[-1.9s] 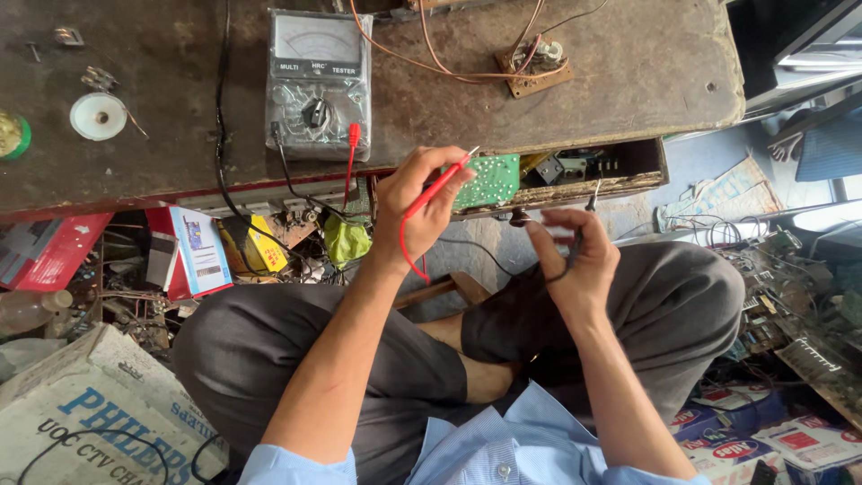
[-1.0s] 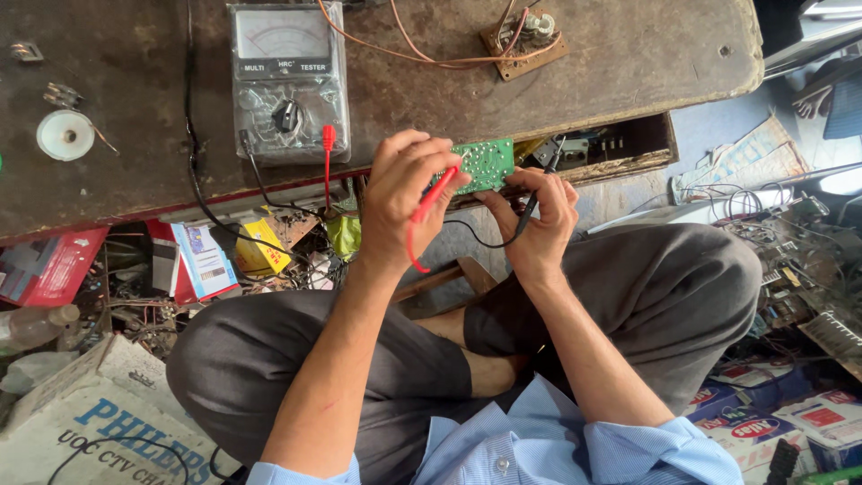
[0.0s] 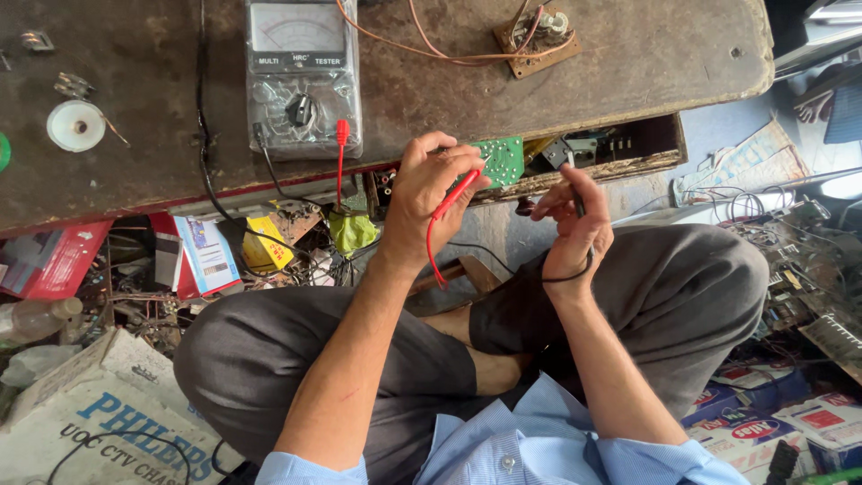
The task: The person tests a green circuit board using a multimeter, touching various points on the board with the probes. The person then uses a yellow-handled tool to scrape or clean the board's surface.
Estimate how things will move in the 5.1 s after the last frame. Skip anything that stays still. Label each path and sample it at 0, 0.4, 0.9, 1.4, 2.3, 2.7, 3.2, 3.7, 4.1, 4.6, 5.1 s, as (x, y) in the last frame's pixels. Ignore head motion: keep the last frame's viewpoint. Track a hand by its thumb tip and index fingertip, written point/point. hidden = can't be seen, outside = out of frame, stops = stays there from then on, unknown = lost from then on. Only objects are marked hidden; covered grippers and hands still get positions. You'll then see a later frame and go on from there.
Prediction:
black multimeter probe: (576, 193) (548, 198) (555, 187) (559, 189) (556, 193) (553, 190) (550, 191) (554, 195) (552, 204) (553, 196) (551, 189)
right hand: (595, 205)/(567, 173) (530, 182)/(541, 169) (528, 175)/(534, 165) (530, 177)/(537, 169) (528, 184)/(533, 174) (529, 180)/(533, 170) (525, 181)/(528, 171) (530, 187)/(536, 182) (537, 191)/(544, 188) (534, 190)/(545, 181) (533, 183)/(541, 181)

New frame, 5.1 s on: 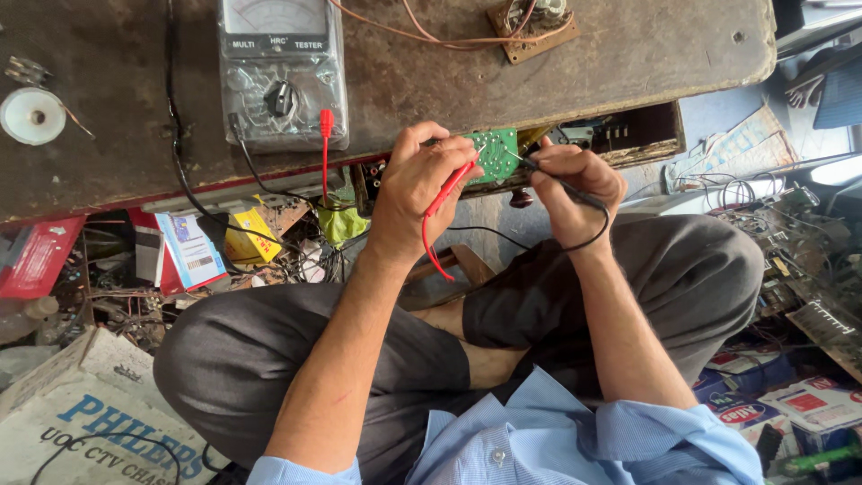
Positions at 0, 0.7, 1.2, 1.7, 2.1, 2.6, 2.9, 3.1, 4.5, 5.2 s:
red multimeter probe: (448, 187) (448, 188) (448, 189) (420, 171) (425, 185) stops
black multimeter probe: (558, 183) (563, 184) (550, 191) (532, 195) (529, 194) (538, 198) (578, 192) (586, 186) (556, 165) (549, 165)
left hand: (480, 173)/(472, 153) (478, 172)/(469, 152) (479, 174)/(470, 154) (459, 163)/(443, 149) (466, 185)/(450, 168) stops
right hand: (539, 176)/(547, 174) (544, 179)/(552, 181) (503, 192)/(532, 171) (489, 186)/(516, 173) (488, 185)/(514, 172) (503, 192)/(526, 172) (567, 183)/(577, 162) (573, 175)/(563, 157) (533, 159)/(561, 150) (526, 161)/(553, 152)

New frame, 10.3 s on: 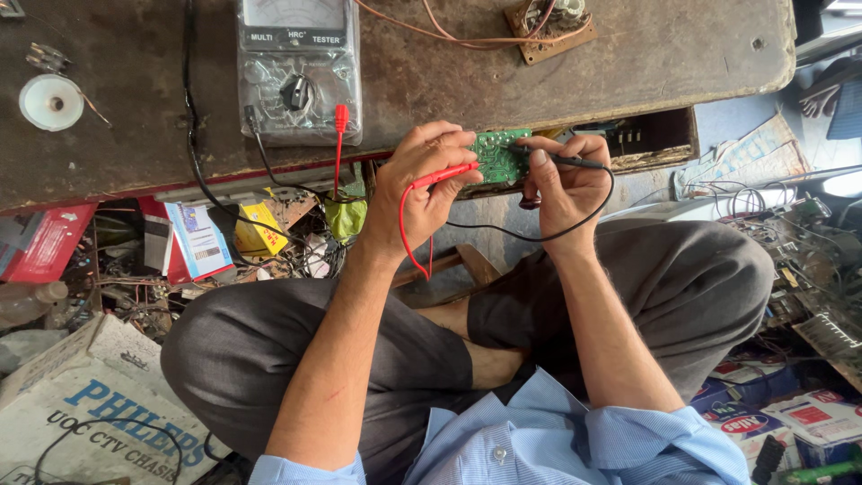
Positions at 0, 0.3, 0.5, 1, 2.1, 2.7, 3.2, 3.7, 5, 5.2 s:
black multimeter probe: (560, 159) (558, 163) (558, 163) (562, 158) (545, 181) (543, 181) (541, 182) (542, 182) (543, 189) (543, 190)
right hand: (540, 151)/(566, 150) (536, 155)/(564, 154) (537, 156)/(564, 155) (545, 149)/(569, 150) (517, 165)/(540, 168) (519, 163)/(539, 168) (518, 164)/(537, 170) (523, 164)/(538, 171) stops

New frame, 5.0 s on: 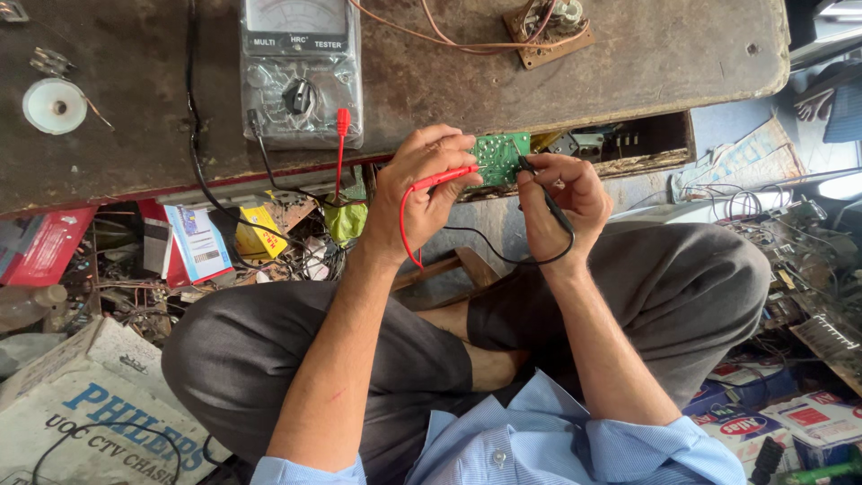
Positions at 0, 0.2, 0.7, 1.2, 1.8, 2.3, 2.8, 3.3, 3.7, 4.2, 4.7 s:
black multimeter probe: (544, 193) (543, 194) (538, 188) (538, 188) (561, 200) (556, 204) (550, 205) (558, 227) (560, 222) (554, 221) (555, 227)
right hand: (526, 173)/(540, 179) (524, 173)/(540, 179) (516, 171)/(532, 175) (516, 172)/(531, 176) (545, 180)/(561, 184) (538, 184)/(553, 188) (532, 184)/(546, 193) (539, 201)/(554, 210) (539, 199)/(556, 208) (534, 197)/(548, 202) (529, 203)/(545, 206)

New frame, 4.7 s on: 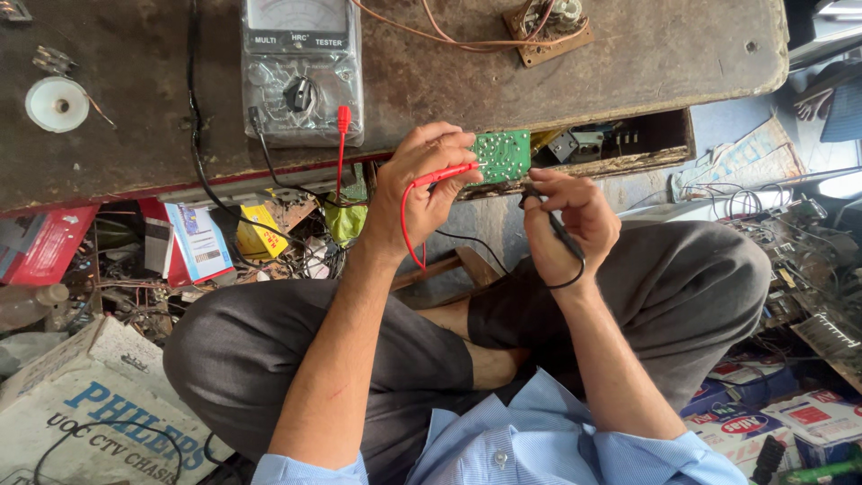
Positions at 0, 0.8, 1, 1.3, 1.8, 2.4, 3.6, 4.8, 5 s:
red multimeter probe: (444, 174) (443, 175) (437, 175) (411, 178) (413, 177) (448, 174) (450, 173) (438, 164) (440, 162)
black multimeter probe: (555, 224) (532, 229) (560, 254) (629, 320) (586, 287) (545, 228) (542, 222) (549, 220) (553, 218)
green circuit board: (498, 156) (498, 157) (495, 157) (476, 163) (478, 162) (504, 162) stops
left hand: (482, 174)/(469, 154) (480, 175)/(467, 154) (469, 169)/(463, 154) (447, 168)/(445, 163) (453, 172)/(441, 160) (486, 179)/(472, 160) (486, 178)/(474, 154) (479, 165)/(468, 148) (481, 164)/(470, 145)
right hand: (529, 200)/(545, 203) (509, 212)/(526, 217) (524, 228)/(549, 226) (679, 347)/(555, 300) (551, 279)/(573, 252) (515, 219)/(525, 209) (513, 209)/(521, 204) (521, 209)/(526, 203) (526, 210)/(531, 205)

